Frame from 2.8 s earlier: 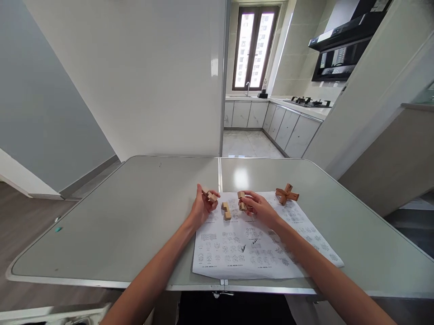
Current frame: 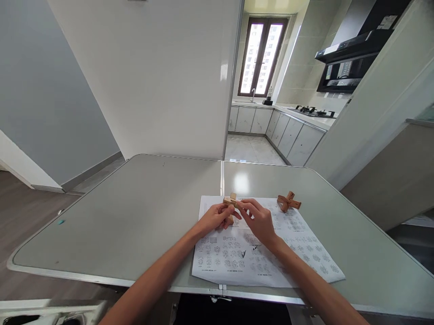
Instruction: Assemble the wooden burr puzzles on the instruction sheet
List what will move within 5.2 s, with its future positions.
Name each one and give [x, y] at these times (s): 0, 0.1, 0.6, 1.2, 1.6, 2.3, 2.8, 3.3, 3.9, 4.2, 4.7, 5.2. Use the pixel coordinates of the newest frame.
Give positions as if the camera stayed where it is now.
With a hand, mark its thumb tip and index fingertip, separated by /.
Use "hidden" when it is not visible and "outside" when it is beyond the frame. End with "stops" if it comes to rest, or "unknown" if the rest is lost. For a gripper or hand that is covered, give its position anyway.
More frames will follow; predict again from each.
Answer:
light notched wooden puzzle piece: [232, 199] [232, 199] [231, 199] [230, 200] [222, 196] [217, 199] [212, 202] stops
light notched wooden puzzle piece: [229, 219] [229, 219] [229, 219] [229, 219] [229, 219] [228, 214] [231, 212] [232, 215] [227, 212] stops
light notched wooden puzzle piece: [231, 202] [231, 201] [231, 201] [237, 196] [239, 194] [239, 194] [240, 194] [235, 205] [228, 209] [228, 209] stops
left hand: [235, 207]/[239, 214] [235, 207]/[239, 216] [234, 205]/[235, 216] [235, 206]/[238, 207] [223, 200]/[222, 202] [233, 214]/[229, 198] [237, 225]/[237, 206] [238, 226]/[234, 208] [237, 221]/[232, 201] [238, 220]/[232, 201] [238, 221]/[232, 202] [238, 221]/[233, 205]
right hand: [242, 207]/[238, 206] [243, 207]/[238, 207] [239, 209]/[235, 203] [246, 201]/[241, 198] [247, 199]/[243, 198] [248, 198]/[243, 200] [248, 198]/[244, 200] [244, 203]/[241, 208] [236, 210]/[234, 206] [236, 211]/[234, 208] [238, 213]/[232, 210] [238, 216]/[230, 215]

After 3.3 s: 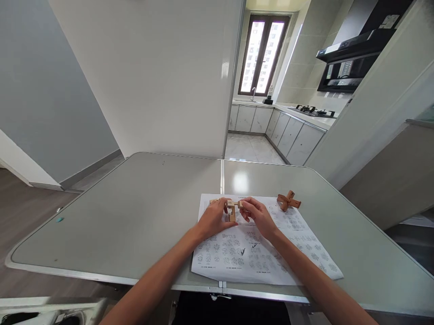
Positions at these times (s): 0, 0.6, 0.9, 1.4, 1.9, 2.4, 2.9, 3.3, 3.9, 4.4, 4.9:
light notched wooden puzzle piece: [212, 200] [212, 200] [212, 200] [212, 200] [212, 200] [212, 200] [212, 200] [212, 200] [217, 200] [220, 200] [227, 209]
light notched wooden puzzle piece: [232, 213] [228, 210] [228, 210] [227, 209] [227, 210] [228, 210] [231, 214] [233, 214] [231, 208] [218, 193] [224, 200]
light notched wooden puzzle piece: [235, 204] [228, 207] [228, 208] [228, 208] [228, 211] [229, 212] [233, 210] [239, 210] [239, 207] [237, 204] [235, 202]
left hand: [237, 225]/[233, 207] [237, 219]/[232, 200] [238, 219]/[232, 200] [238, 219]/[232, 200] [238, 220]/[232, 203] [238, 218]/[233, 200] [240, 226]/[240, 205] [241, 229]/[238, 198] [235, 204]/[230, 212] [217, 191]/[218, 197] [230, 200]/[228, 206]
right hand: [244, 202]/[241, 207] [236, 209]/[234, 205] [236, 210]/[234, 206] [237, 212]/[232, 209] [237, 214]/[230, 213] [237, 215]/[231, 213] [238, 210]/[234, 206] [241, 205]/[242, 211] [243, 204]/[242, 206] [242, 205]/[240, 206] [236, 210]/[236, 209]

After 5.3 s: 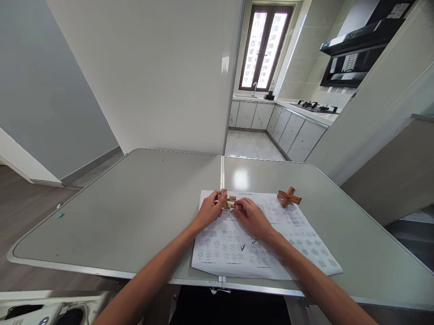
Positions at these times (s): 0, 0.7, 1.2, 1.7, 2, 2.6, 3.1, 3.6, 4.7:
light notched wooden puzzle piece: [224, 204] [230, 203] [230, 206] [229, 205] [229, 204] [228, 202] [230, 204] [231, 206] [233, 208]
light notched wooden puzzle piece: [233, 201] [244, 200] [245, 200] [242, 199] [243, 195] [239, 198] [238, 201] stops
left hand: [227, 194]/[227, 201] [229, 196]/[228, 193] [229, 196]/[232, 196] [228, 195]/[231, 196] [228, 195]/[231, 195] [226, 194]/[228, 191] [229, 199]/[229, 192] [239, 217]/[233, 195] [231, 206]/[233, 195]
right hand: [235, 209]/[234, 209] [248, 194]/[243, 195] [248, 192]/[239, 199] [245, 205]/[241, 192] [245, 200]/[242, 191] [244, 195]/[241, 203] [239, 201]/[233, 203] [237, 204]/[234, 205] [238, 206]/[238, 205]

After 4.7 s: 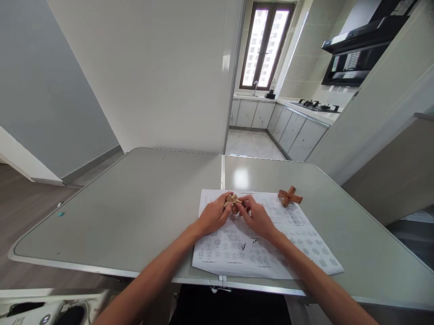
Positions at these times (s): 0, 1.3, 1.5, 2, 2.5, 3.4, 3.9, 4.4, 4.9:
light notched wooden puzzle piece: [233, 207] [233, 209] [234, 210] [232, 211] [233, 208] [235, 210] [254, 185] [270, 188] [272, 189]
light notched wooden puzzle piece: [230, 200] [230, 203] [230, 204] [230, 208] [231, 205] [234, 208] [254, 185] [270, 187] [272, 188]
light notched wooden puzzle piece: [237, 201] [236, 203] [236, 204] [234, 207] [234, 205] [237, 208] [255, 185] [271, 188] [273, 189]
left hand: [232, 205]/[234, 194] [233, 205]/[235, 196] [233, 207]/[236, 196] [237, 217]/[236, 199] [239, 215]/[238, 196] [239, 220]/[243, 198] [237, 208]/[232, 192] [237, 207]/[234, 197] [236, 208]/[234, 200]
right hand: [238, 205]/[239, 204] [238, 207]/[236, 206] [238, 206]/[236, 206] [239, 209]/[235, 207] [244, 202]/[237, 198] [241, 202]/[239, 209] [256, 190]/[256, 189] [268, 190]/[269, 186] [269, 189]/[271, 186]

